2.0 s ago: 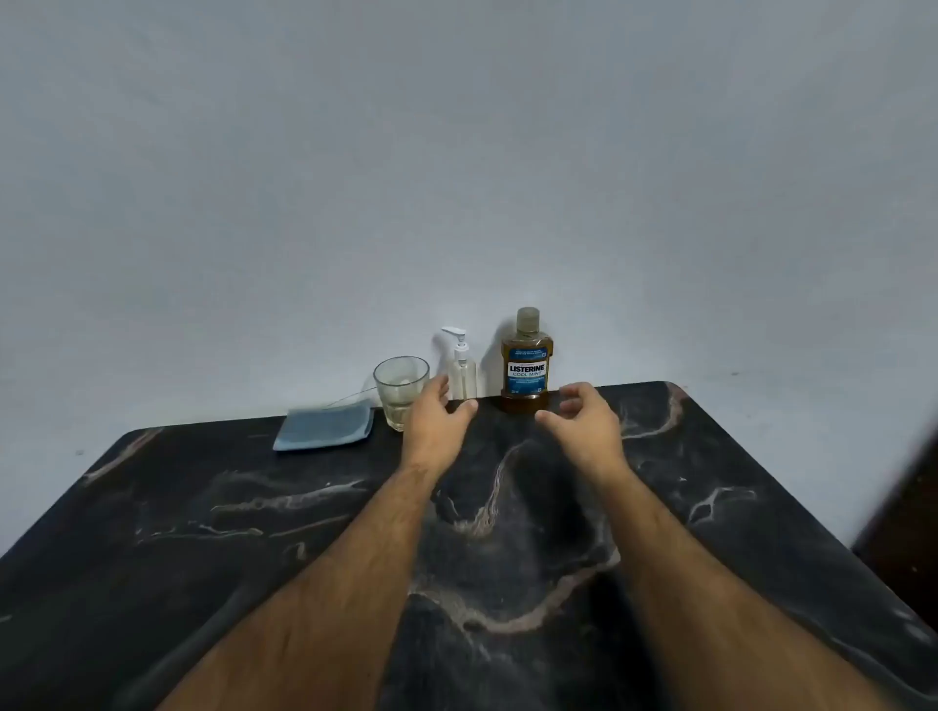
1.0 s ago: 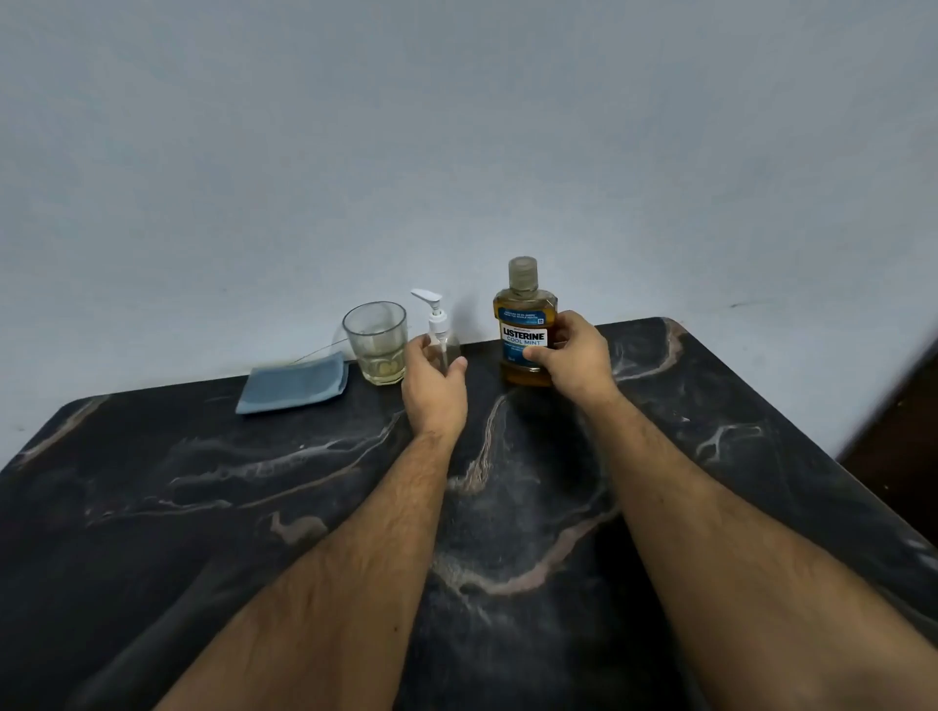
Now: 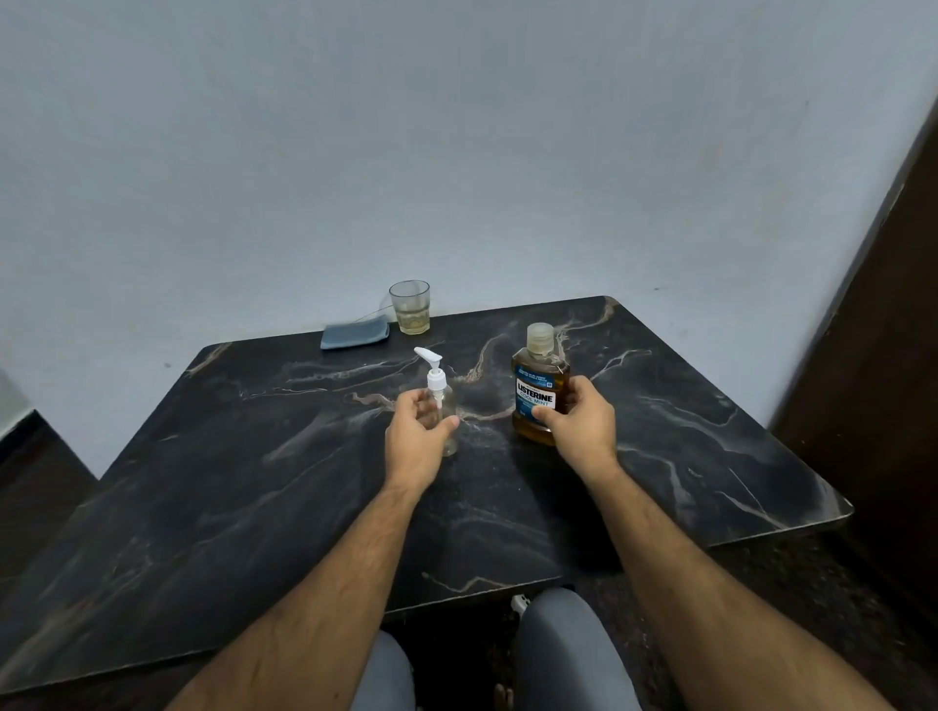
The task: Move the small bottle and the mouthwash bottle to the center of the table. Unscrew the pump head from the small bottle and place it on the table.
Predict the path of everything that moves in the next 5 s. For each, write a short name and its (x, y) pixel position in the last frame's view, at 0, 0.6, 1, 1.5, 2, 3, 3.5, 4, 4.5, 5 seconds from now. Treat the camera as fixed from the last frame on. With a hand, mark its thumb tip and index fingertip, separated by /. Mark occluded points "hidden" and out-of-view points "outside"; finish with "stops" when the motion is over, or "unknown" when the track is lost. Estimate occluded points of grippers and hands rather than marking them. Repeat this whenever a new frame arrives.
white pump head with tube: (435, 378) (437, 386) (437, 385) (432, 382) (433, 385) (434, 383) (434, 386) (418, 356) (367, 327) (350, 391)
left hand: (456, 419)/(432, 393) (459, 427)/(431, 403) (423, 425)/(419, 407) (439, 388)/(446, 372) (448, 390)/(443, 377) (451, 393)/(446, 366) (433, 394)/(437, 371) (428, 365)/(421, 351) (376, 330)/(369, 323) (366, 388)/(355, 392)
right hand: (534, 409)/(552, 388) (532, 412)/(568, 381) (493, 426)/(501, 426) (425, 429)/(436, 398) (424, 431)/(439, 404) stops

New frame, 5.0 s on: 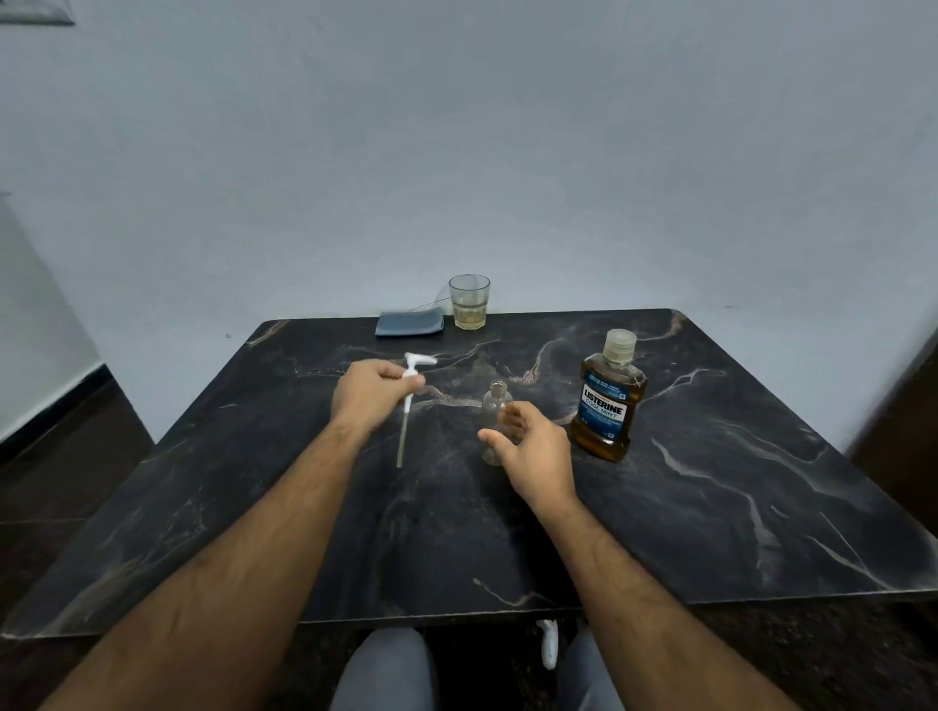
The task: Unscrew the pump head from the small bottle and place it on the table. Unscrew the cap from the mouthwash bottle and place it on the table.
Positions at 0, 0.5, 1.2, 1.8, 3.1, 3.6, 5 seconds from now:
white pump head with tube: (410, 380) (393, 444) (397, 458) (398, 446) stops
left hand: (427, 378)/(416, 381) (408, 436)/(390, 447) (422, 414)/(414, 416) (571, 441)/(568, 427) (642, 338)/(608, 323) (646, 343)/(615, 325) (639, 353)/(615, 333)
right hand: (480, 432)/(502, 408) (479, 433)/(502, 407) (480, 447)/(504, 405) (619, 420)/(646, 413) (591, 395)/(609, 379) stops

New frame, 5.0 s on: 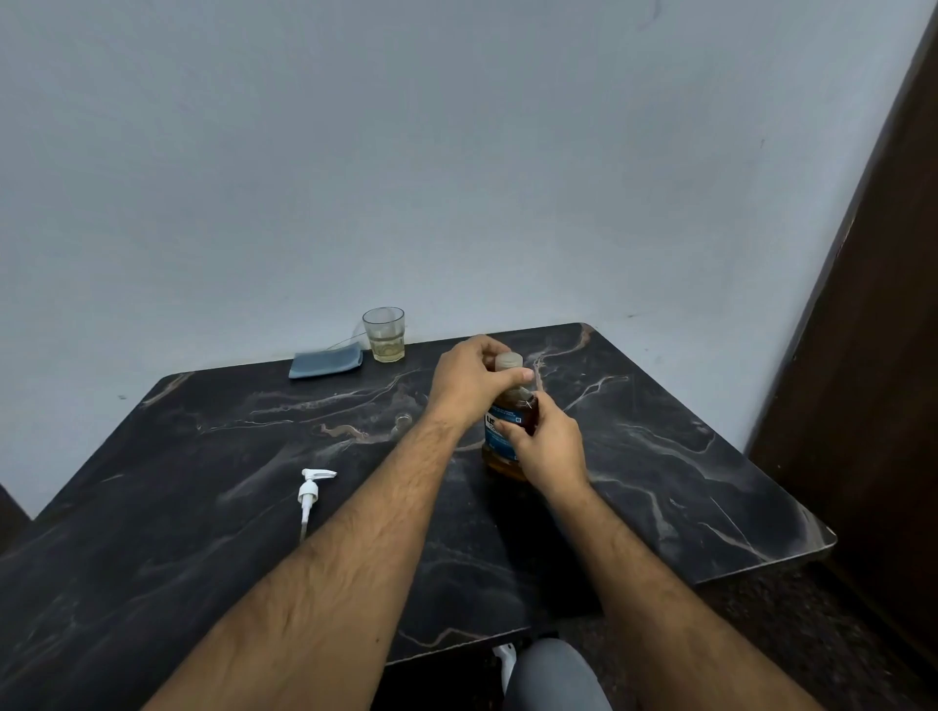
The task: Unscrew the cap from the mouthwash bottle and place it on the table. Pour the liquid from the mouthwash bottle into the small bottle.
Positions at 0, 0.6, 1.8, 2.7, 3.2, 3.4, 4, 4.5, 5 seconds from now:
small clear bottle: (403, 428) (403, 428) (403, 428) (403, 428) (403, 428) (403, 428) (403, 454) (412, 452) (418, 458)
Listerine mouthwash bottle: (509, 430) (510, 427) (531, 420) (549, 415) (540, 419) (532, 427) (523, 432) (500, 431) (502, 430)
translucent mouthwash cap: (509, 365) (511, 363) (472, 372) (486, 428) stops
left hand: (532, 372)/(511, 354) (507, 376)/(499, 341) (474, 364)/(468, 352) (496, 437)/(473, 399) (482, 453)/(478, 457) (442, 460)/(415, 464) (430, 461)/(396, 432) (437, 469)/(411, 432) (443, 476)/(417, 433)
right hand: (499, 421)/(512, 401) (498, 421)/(512, 400) (521, 412)/(537, 393) (539, 410)/(558, 390) (533, 416)/(549, 392) (523, 423)/(537, 401) (504, 436)/(521, 411) (487, 450)/(493, 415) (501, 454)/(502, 423)

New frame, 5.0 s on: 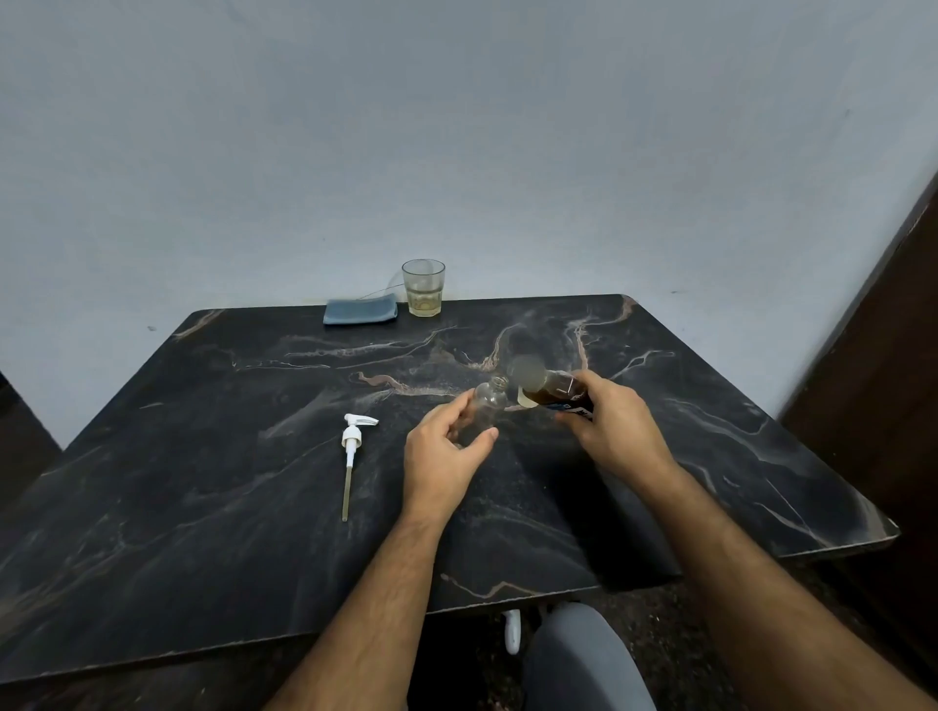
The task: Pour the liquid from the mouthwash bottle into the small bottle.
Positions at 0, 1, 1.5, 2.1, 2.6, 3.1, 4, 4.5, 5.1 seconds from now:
right hand: (558, 415)/(560, 384) (569, 403)/(569, 381) (572, 401)/(567, 374) (574, 397)/(570, 375) (577, 395)/(570, 373) (577, 398)/(569, 376) (583, 392)/(571, 374) stops

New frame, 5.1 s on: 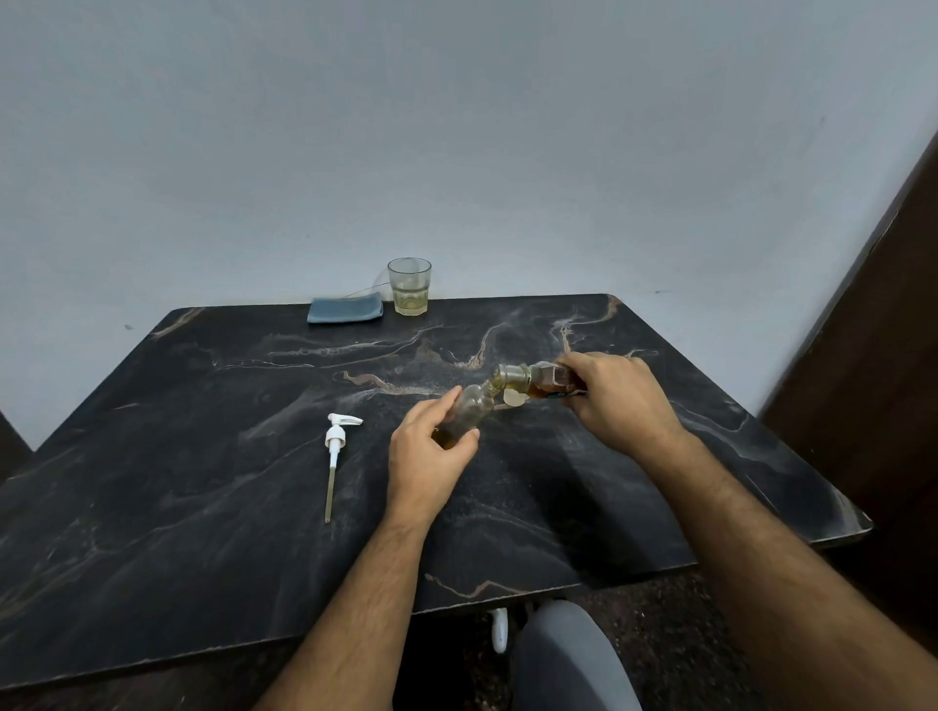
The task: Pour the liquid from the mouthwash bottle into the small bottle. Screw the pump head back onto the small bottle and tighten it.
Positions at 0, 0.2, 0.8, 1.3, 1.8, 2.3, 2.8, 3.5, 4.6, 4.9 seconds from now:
Listerine mouthwash bottle: (557, 381) (558, 380) (557, 378) (556, 377) (556, 376) (550, 382) (587, 394) (617, 396) stops
left hand: (476, 433)/(458, 385) (476, 432)/(459, 384) (476, 433)/(457, 385) (476, 432)/(458, 384) (474, 431)/(455, 385) (476, 429)/(454, 382) (477, 426)/(453, 387) (470, 426)/(442, 388) (411, 426)/(403, 389) (341, 403)/(321, 401)
right hand: (565, 387)/(554, 369) (564, 386)/(555, 368) (564, 383)/(556, 371) (562, 382)/(556, 370) (561, 381)/(555, 369) (554, 397)/(545, 376) (566, 391)/(585, 365) (585, 402)/(612, 378) (447, 438)/(453, 400) (434, 426)/(455, 397)

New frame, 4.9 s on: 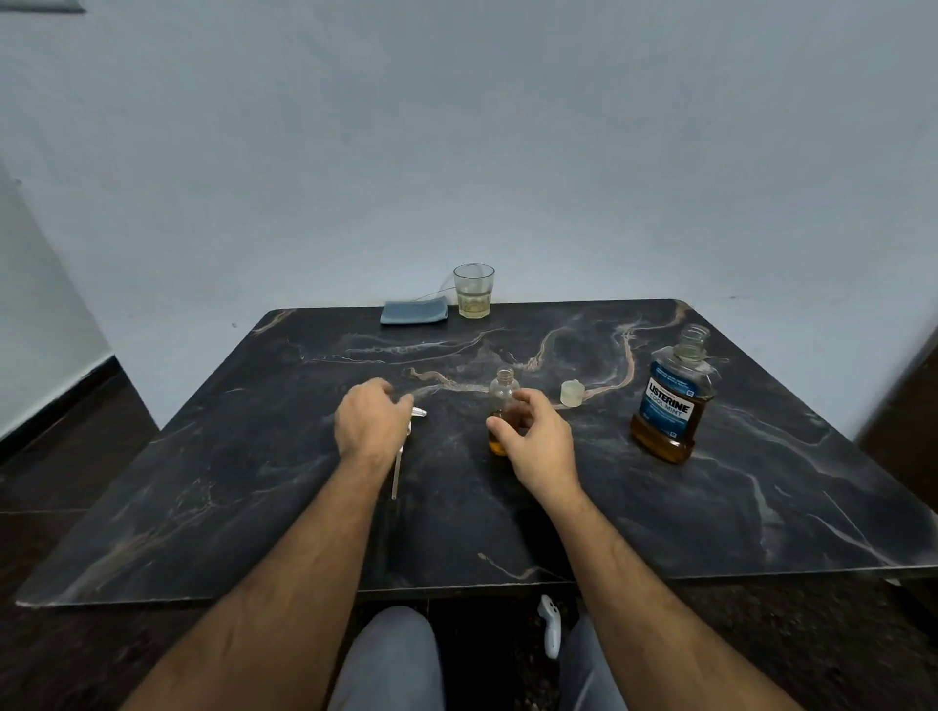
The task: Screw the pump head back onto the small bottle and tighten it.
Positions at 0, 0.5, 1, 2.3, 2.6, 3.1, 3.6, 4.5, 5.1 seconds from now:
white pump head with tube: (405, 431) (415, 397) (471, 271) (507, 370) stops
left hand: (407, 395)/(390, 393) (432, 388)/(416, 400) (473, 269)/(469, 265) (509, 370)/(522, 357) (525, 372)/(514, 357) (530, 368)/(531, 363) (511, 375)/(522, 368) (530, 374)/(513, 373) (523, 376)/(518, 375)

